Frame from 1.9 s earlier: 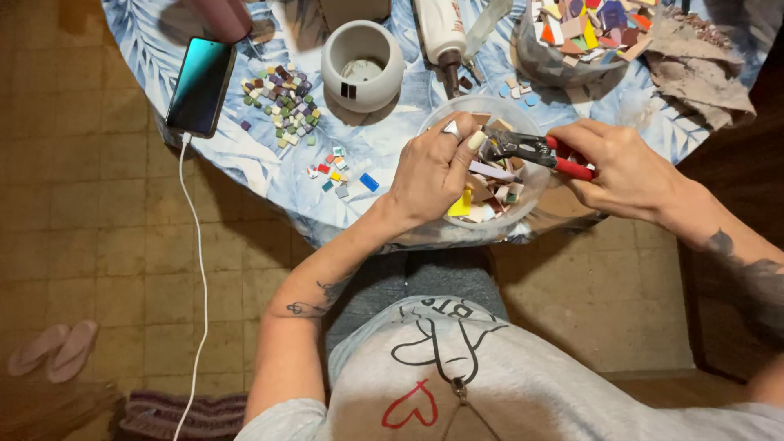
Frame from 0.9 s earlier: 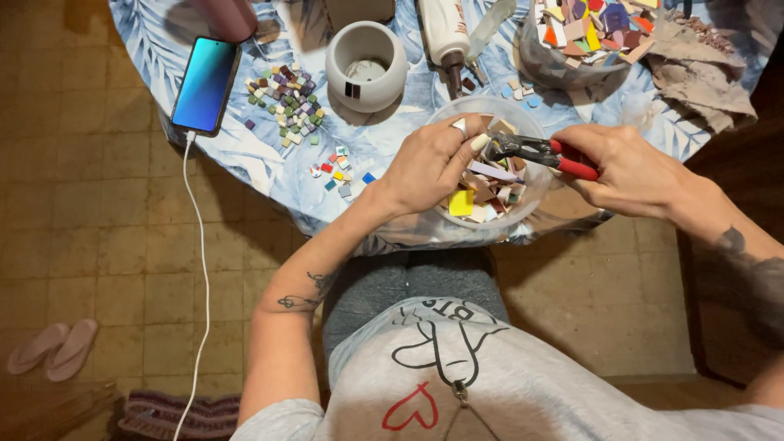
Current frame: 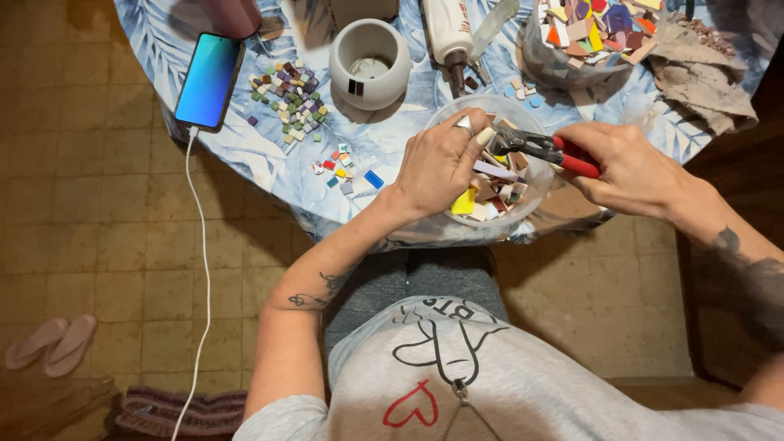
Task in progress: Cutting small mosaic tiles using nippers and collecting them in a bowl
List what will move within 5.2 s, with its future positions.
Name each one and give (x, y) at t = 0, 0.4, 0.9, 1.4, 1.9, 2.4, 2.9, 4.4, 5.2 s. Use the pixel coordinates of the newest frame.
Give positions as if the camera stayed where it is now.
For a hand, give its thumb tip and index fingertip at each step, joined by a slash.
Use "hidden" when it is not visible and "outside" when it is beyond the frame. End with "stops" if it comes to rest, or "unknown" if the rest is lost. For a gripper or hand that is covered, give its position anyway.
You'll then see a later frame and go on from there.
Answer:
left hand: (487, 133)/(488, 133) (483, 137)/(475, 141) (478, 139)/(478, 136) (478, 143)/(486, 127) (478, 144)/(491, 126) (477, 143)/(460, 159) (485, 138)/(490, 135) (477, 141)/(458, 161) (476, 143)/(464, 160)
right hand: (571, 168)/(561, 147) (572, 170)/(551, 139) (564, 170)/(556, 151) (564, 169)/(554, 154) (565, 169)/(556, 158) (565, 166)/(561, 160) (570, 172)/(547, 140) (559, 172)/(546, 142) (555, 171)/(556, 160)

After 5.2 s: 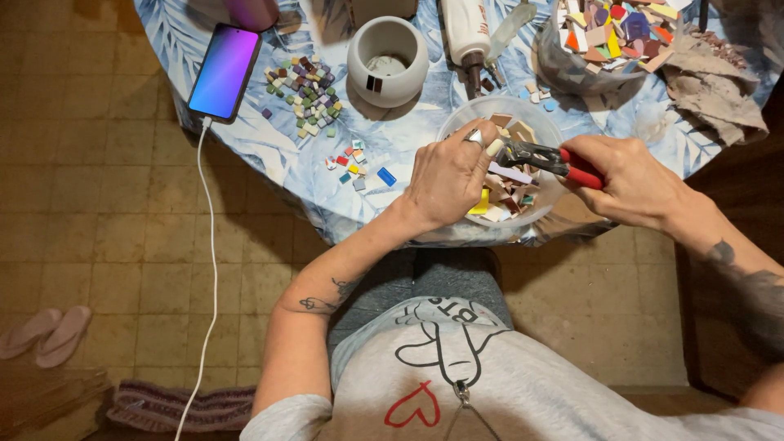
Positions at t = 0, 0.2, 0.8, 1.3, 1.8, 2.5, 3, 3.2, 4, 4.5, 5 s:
red-handled tile nippers: (549, 159) (551, 160) (549, 157) (549, 158) (552, 160) (550, 159) (558, 163) (600, 129) (604, 136) (600, 136) (595, 134)
left hand: (497, 143)/(481, 160) (498, 143)/(489, 151) (496, 144)/(476, 158) (497, 142)/(481, 154) (500, 145)/(482, 163) (499, 144)/(493, 187) (503, 146)/(493, 180) (506, 151)/(494, 170) (447, 103)/(472, 114) (441, 113)/(451, 116) (345, 177)/(344, 170)
right hand: (568, 175)/(570, 164) (574, 178)/(567, 159) (572, 181)/(557, 145) (569, 179)/(560, 150) (570, 177)/(568, 162) (570, 179)/(558, 148) (579, 178)/(578, 171) (590, 143)/(588, 136) (573, 150)/(576, 140) (572, 153)/(577, 138) (570, 145)/(573, 137)

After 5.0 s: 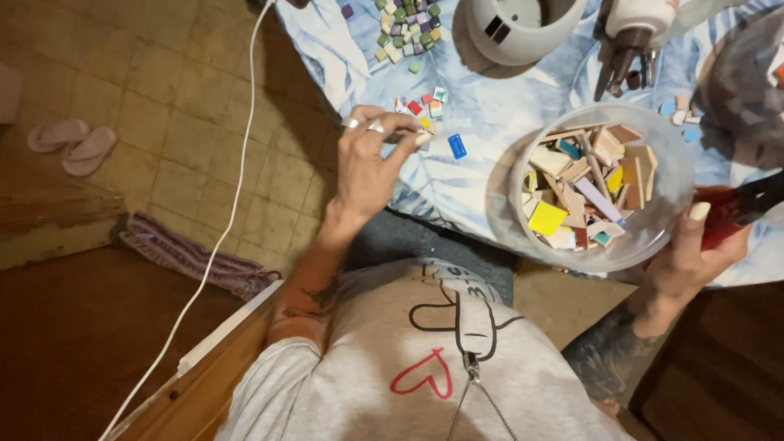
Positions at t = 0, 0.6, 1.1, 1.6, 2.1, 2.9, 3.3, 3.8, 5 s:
red-handled tile nippers: (739, 206) (741, 209) (739, 207) (757, 202) (740, 196) (741, 195) (747, 195) (759, 195) (730, 193)
yellow tile piece: (546, 219) (546, 219) (546, 219) (546, 219) (546, 219) (546, 219) (546, 219) (551, 218) (632, 147)
left hand: (416, 134)/(418, 125) (438, 100)/(436, 81) (425, 118)/(423, 88) (594, 166)/(607, 163) (608, 165)/(606, 165) (595, 130)/(660, 141) (576, 200)/(592, 195) (560, 202)/(575, 204) (611, 158)/(636, 114)
right hand: (699, 207)/(704, 192) (698, 209)/(702, 198) (699, 212)/(718, 197) (706, 212)/(710, 190) (691, 209)/(698, 186) (697, 207)/(710, 188) (697, 208)/(702, 187) (705, 212)/(698, 189) (713, 230)/(738, 200)

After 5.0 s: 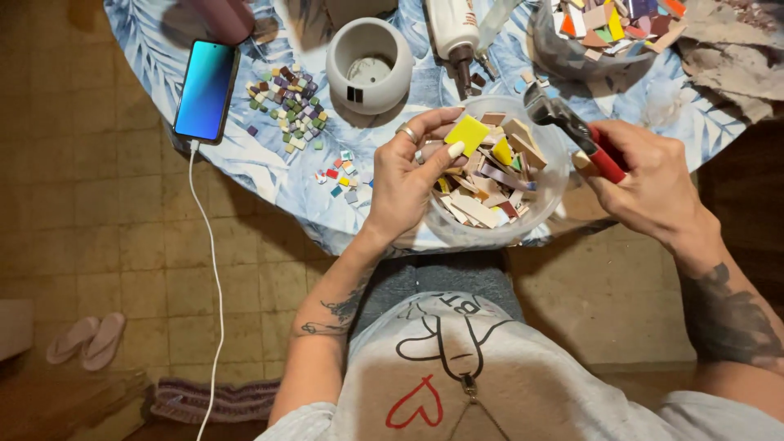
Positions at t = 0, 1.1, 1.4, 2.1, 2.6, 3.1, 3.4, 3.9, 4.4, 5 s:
red-handled tile nippers: (576, 130) (541, 141) (543, 140) (569, 137) (580, 141) (571, 147) (566, 153) (562, 160) stops
yellow tile piece: (467, 135) (478, 146) (480, 147) (482, 150) (499, 151) (505, 156) (507, 161) (503, 166) (501, 165) (509, 165)
left hand: (458, 149)/(457, 113) (475, 156)/(478, 124) (471, 159)/(479, 127) (481, 166)/(488, 129) (488, 162)/(495, 142) (483, 158)/(495, 145) (484, 165)/(497, 152) (482, 167)/(496, 157) (481, 169)/(494, 160) (499, 164)/(496, 167)
right hand: (583, 161)/(585, 132) (579, 169)/(564, 131) (576, 167)/(570, 147) (599, 157)/(600, 155) (603, 173)/(601, 152) (597, 174)/(597, 149) (601, 178)/(591, 141) (600, 186)/(583, 144) (594, 195)/(577, 151) (598, 196)/(582, 153)

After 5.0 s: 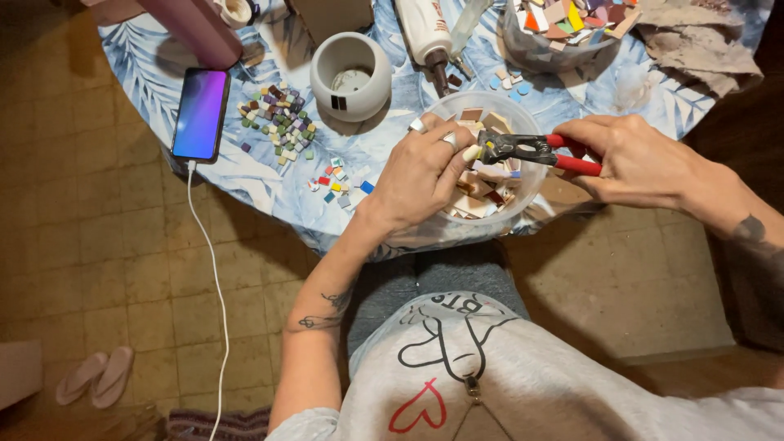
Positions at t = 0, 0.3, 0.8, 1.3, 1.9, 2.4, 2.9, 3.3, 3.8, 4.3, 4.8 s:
red-handled tile nippers: (535, 149) (537, 150) (558, 149) (545, 144) (554, 117) (531, 140) (536, 142) stops
yellow tile piece: (481, 149) (483, 150) (481, 141) (482, 146) (467, 124) (470, 129) (476, 134) (475, 137) stops
left hand: (471, 149)/(470, 153) (474, 149)/(471, 156) (483, 151)/(494, 164) (472, 154)/(479, 182) (462, 130)/(453, 149) (460, 118)/(468, 130) (468, 122)/(459, 143) (476, 129)/(481, 131) (469, 130)/(461, 145) stops
right hand: (575, 175)/(555, 137) (570, 170)/(557, 142) (500, 184)/(532, 149) (489, 169)/(512, 155) (555, 141)/(555, 113) (565, 163)/(543, 124) (570, 164)/(551, 135) (588, 165)/(560, 127) (584, 166)/(554, 130) (583, 170)/(560, 144) (579, 166)/(551, 131)

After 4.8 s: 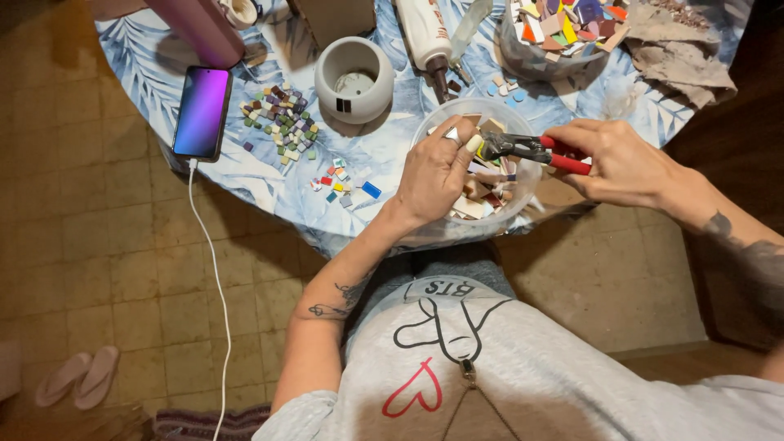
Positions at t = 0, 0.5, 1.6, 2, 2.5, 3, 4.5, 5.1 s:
left hand: (475, 138)/(467, 152) (475, 138)/(469, 148) (474, 140)/(455, 167) (474, 139)/(461, 157) (472, 141)/(463, 162) (472, 141)/(465, 158) (473, 143)/(456, 180) (474, 144)/(454, 176)
right hand: (572, 170)/(546, 137) (569, 171)/(544, 134) (565, 175)/(542, 140) (566, 177)/(542, 142) (558, 174)/(543, 155) (554, 169)/(548, 160) (551, 176)/(539, 144) (546, 177)/(538, 149)

